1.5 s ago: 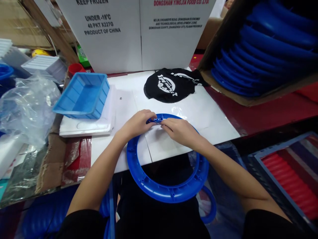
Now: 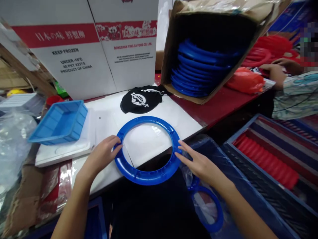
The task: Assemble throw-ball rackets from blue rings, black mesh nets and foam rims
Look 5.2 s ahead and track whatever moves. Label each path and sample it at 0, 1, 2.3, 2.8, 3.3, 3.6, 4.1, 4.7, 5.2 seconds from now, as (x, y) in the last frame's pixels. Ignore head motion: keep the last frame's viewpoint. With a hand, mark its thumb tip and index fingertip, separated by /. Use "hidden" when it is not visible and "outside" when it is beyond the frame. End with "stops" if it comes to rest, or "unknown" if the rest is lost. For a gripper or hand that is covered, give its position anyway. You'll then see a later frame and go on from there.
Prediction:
blue plastic ring: (148, 150) (138, 136) (146, 141) (146, 140) (144, 140) (144, 140) (143, 140) (142, 143) (139, 143)
left hand: (121, 145)/(122, 145) (129, 177)/(138, 163) (146, 168)/(150, 167) (148, 168)/(152, 167) (152, 164)/(152, 168) (152, 163)/(151, 169) (155, 161)/(158, 163) (151, 166)/(153, 167) (152, 165)/(156, 165)
right hand: (188, 160)/(174, 155) (167, 157)/(166, 155) (153, 162)/(152, 165) (154, 164)/(155, 170) (162, 165)/(159, 167) (162, 160)/(160, 162) (163, 160)/(161, 158) (162, 159)/(159, 159) (161, 162)/(156, 161)

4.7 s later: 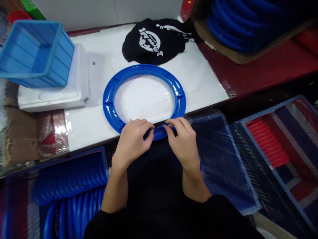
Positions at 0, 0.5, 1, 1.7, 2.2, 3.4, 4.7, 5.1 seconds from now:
blue plastic ring: (145, 102) (141, 103) (141, 104) (140, 103) (139, 104) (138, 106) stops
left hand: (152, 129)/(154, 131) (153, 128)/(157, 129) (152, 131)/(156, 132) (156, 130)/(160, 130) (153, 131)/(159, 131) (155, 132)/(161, 131) (155, 135)/(162, 131) (152, 139)/(158, 136)

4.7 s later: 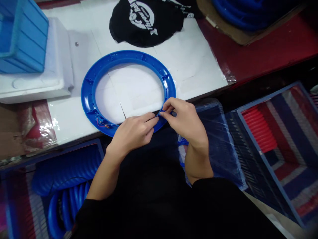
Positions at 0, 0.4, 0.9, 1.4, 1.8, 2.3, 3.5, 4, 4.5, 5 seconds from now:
left hand: (149, 126)/(157, 121) (145, 129)/(152, 126) (152, 122)/(154, 121) (152, 122)/(155, 118) (150, 120)/(152, 121) (151, 123)/(152, 121) (149, 123)/(150, 127) (153, 122)/(154, 124) (150, 125)/(151, 127) (154, 126)/(152, 126)
right hand: (161, 113)/(163, 113) (161, 117)/(163, 117) (166, 113)/(162, 116) (163, 112)/(158, 113) (164, 115)/(160, 116) (162, 113)/(158, 114) (163, 112)/(164, 118) (161, 121)/(159, 125) (164, 112)/(158, 114) (164, 115)/(159, 116)

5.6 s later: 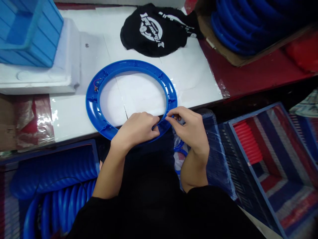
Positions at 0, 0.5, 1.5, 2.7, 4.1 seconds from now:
left hand: (153, 126)/(152, 130) (150, 128)/(149, 132) (154, 128)/(146, 131) (156, 123)/(151, 130) (155, 126)/(150, 131)
right hand: (169, 117)/(168, 119) (165, 117)/(166, 117) (161, 118)/(163, 124) (164, 121)/(157, 124) (168, 115)/(166, 116)

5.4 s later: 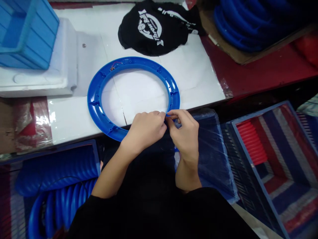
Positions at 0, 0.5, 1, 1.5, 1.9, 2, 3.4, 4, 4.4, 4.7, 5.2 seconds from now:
left hand: (160, 121)/(159, 122) (158, 126)/(157, 130) (158, 126)/(156, 131) (158, 126)/(155, 130) (157, 127)/(154, 130) (157, 127)/(154, 130) (158, 124)/(154, 128) (156, 129)/(150, 132) (159, 123)/(158, 125) (156, 129)/(156, 131) (153, 130)/(154, 132)
right hand: (169, 117)/(165, 116) (169, 112)/(167, 116) (168, 113)/(169, 117) (170, 115)/(168, 119) (168, 116)/(170, 119) (168, 115)/(169, 119) (165, 122)/(170, 125) (167, 118)/(166, 122) (166, 122)/(163, 124) (168, 118)/(168, 123) (168, 118)/(164, 123)

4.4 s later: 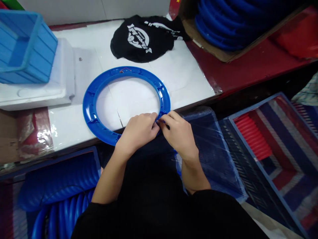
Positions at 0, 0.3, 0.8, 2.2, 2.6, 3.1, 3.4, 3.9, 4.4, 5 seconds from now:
left hand: (154, 123)/(154, 126) (151, 129)/(151, 131) (149, 130)/(150, 132) (153, 128)/(153, 131) (150, 131)/(148, 134) (153, 128)/(153, 128) (150, 130)/(150, 133) (149, 133)/(147, 135) (149, 132)/(146, 135) (154, 127)/(148, 135)
right hand: (160, 121)/(158, 123) (161, 118)/(162, 122) (161, 118)/(159, 123) (159, 122)/(159, 125) (162, 117)/(156, 115) (160, 122)/(154, 118) (162, 124)/(157, 122) (160, 120)/(161, 123) (159, 122)/(162, 128) (160, 122)/(161, 124)

